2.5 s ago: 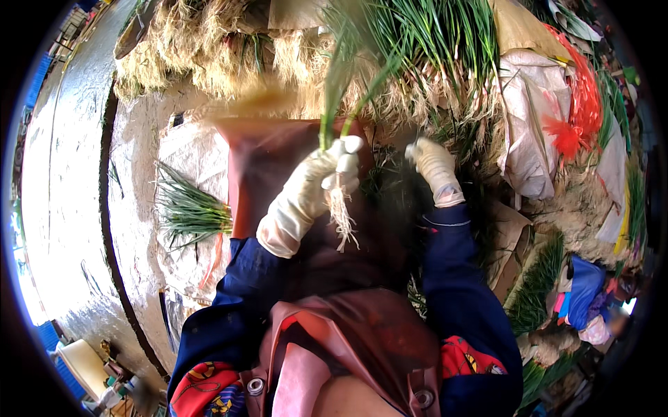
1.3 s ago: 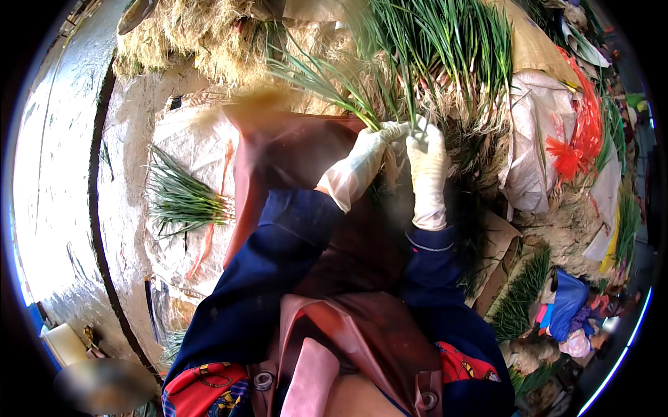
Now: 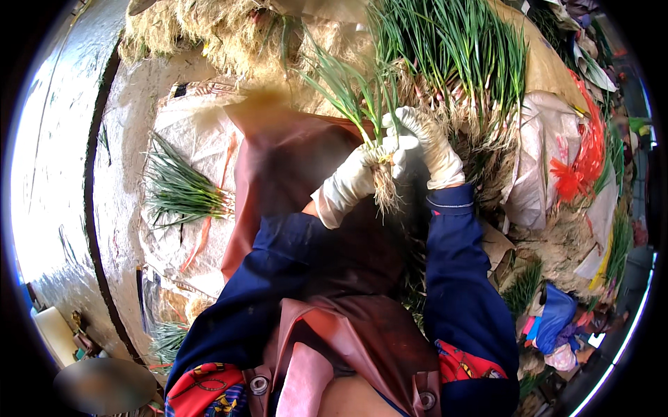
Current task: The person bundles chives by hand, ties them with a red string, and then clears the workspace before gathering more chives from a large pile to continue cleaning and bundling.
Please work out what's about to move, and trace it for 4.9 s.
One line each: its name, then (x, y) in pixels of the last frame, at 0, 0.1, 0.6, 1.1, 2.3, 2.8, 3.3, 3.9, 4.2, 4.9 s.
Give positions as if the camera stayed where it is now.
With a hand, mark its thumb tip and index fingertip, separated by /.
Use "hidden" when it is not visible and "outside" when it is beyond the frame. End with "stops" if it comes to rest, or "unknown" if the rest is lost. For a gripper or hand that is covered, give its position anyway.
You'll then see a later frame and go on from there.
bunch of green chives with roots: (367, 127) (371, 124) (351, 122) (365, 119) (341, 115) (356, 120) (373, 114) (366, 115) (375, 117) (353, 108)
left hand: (393, 144)/(411, 141) (393, 147)/(410, 143) (380, 136)/(390, 128) (393, 134)/(398, 131) (365, 123)/(382, 116) (381, 130)/(390, 121) (399, 128)/(403, 128) (390, 126)/(395, 125) (396, 130)/(401, 133) (379, 120)/(387, 117)
right hand: (404, 112)/(388, 123) (408, 120)/(396, 126) (417, 82)/(428, 79) (407, 126)/(397, 118) (429, 114)/(422, 119) (440, 88)/(448, 85) (409, 123)/(410, 116) (408, 114)/(412, 111) (396, 100)/(394, 102) (412, 88)/(416, 82)

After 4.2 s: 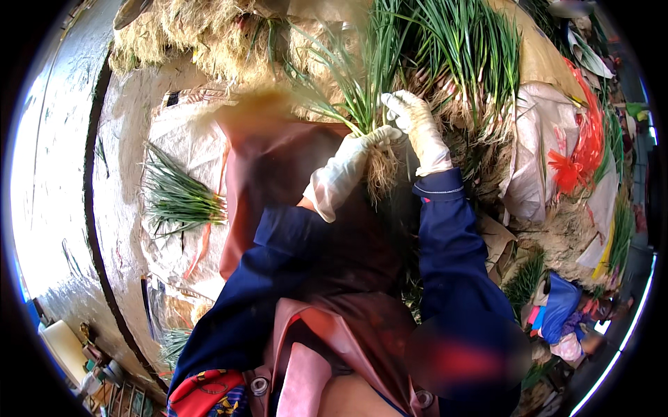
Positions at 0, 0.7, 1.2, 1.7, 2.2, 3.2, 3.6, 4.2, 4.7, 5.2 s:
bunch of green chives with roots: (365, 117) (342, 110) (364, 121) (370, 124) (360, 118) (358, 114) (372, 119) (365, 114) (384, 122) (364, 119)
left hand: (387, 130)/(393, 132) (369, 121)/(377, 117) (391, 141)/(391, 141) (384, 143)/(400, 135) (379, 136)/(392, 132) (381, 132)/(387, 130) (398, 141)/(398, 141) (390, 133)/(399, 129) (408, 145)/(412, 145) (379, 140)/(393, 135)
right hand: (386, 98)/(384, 101) (402, 85)/(406, 78) (429, 116)/(423, 119) (407, 120)/(403, 118) (463, 83)/(471, 82) (443, 93)/(451, 98) (401, 135)/(402, 125) (451, 105)/(465, 111) (412, 122)/(411, 127) (445, 120)/(451, 119)

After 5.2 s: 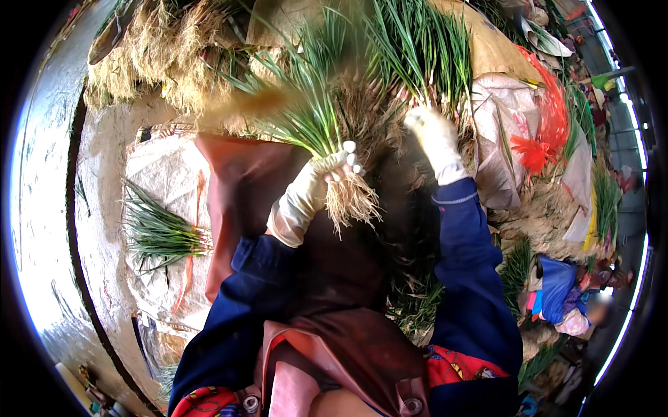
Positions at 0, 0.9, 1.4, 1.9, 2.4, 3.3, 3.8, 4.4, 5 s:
bunch of green chives with roots: (323, 136) (331, 134) (329, 131) (327, 133) (261, 96) (253, 118) (261, 115) (262, 118) (332, 122)
left hand: (339, 153)/(352, 147) (354, 149)/(363, 143) (357, 144)/(364, 139) (348, 154)/(359, 149) (280, 111)/(289, 99) (284, 118)/(294, 112) (287, 126)/(296, 117) (289, 130)/(295, 117) (365, 136)/(369, 134)
right hand: (403, 126)/(410, 124) (415, 106)/(423, 106) (393, 140)/(403, 140) (357, 128)/(358, 134) (339, 126)/(353, 126) (367, 131)/(369, 122) (366, 217)/(365, 206) (394, 168)/(389, 165) (396, 142)/(405, 143)

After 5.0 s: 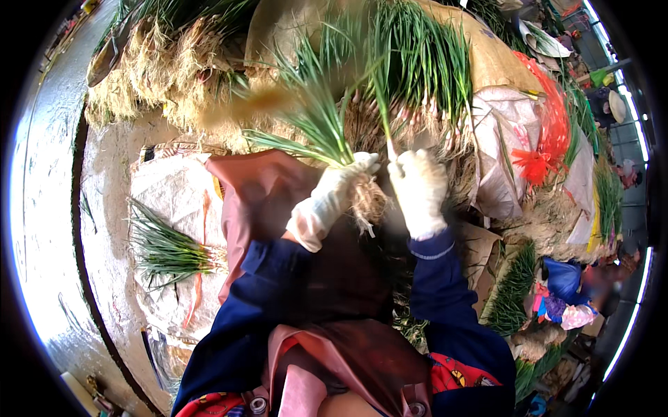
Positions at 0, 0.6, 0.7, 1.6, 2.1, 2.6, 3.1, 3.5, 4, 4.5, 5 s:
bunch of green chives with roots: (336, 146) (344, 153) (348, 149) (353, 134) (318, 123) (321, 123) (338, 129) (342, 131) (345, 131) (343, 132) (347, 140)
left hand: (369, 160)/(373, 157) (367, 173)/(376, 162) (364, 169)/(378, 153) (372, 157)/(382, 154) (331, 145)/(343, 132) (348, 133)/(356, 126) (362, 149)/(369, 147) (369, 151)/(376, 149) (370, 150)/(375, 148) (361, 152)/(372, 150) (373, 162)/(374, 157)
right hand: (400, 163)/(408, 164) (372, 159)/(368, 164) (366, 178)/(373, 182) (389, 143)/(384, 147) (392, 191)/(401, 186) (392, 118)/(396, 126) (371, 134)/(373, 136) (383, 118)/(379, 124) (395, 122)/(390, 124) (389, 121)/(369, 123) (416, 118)/(406, 117)

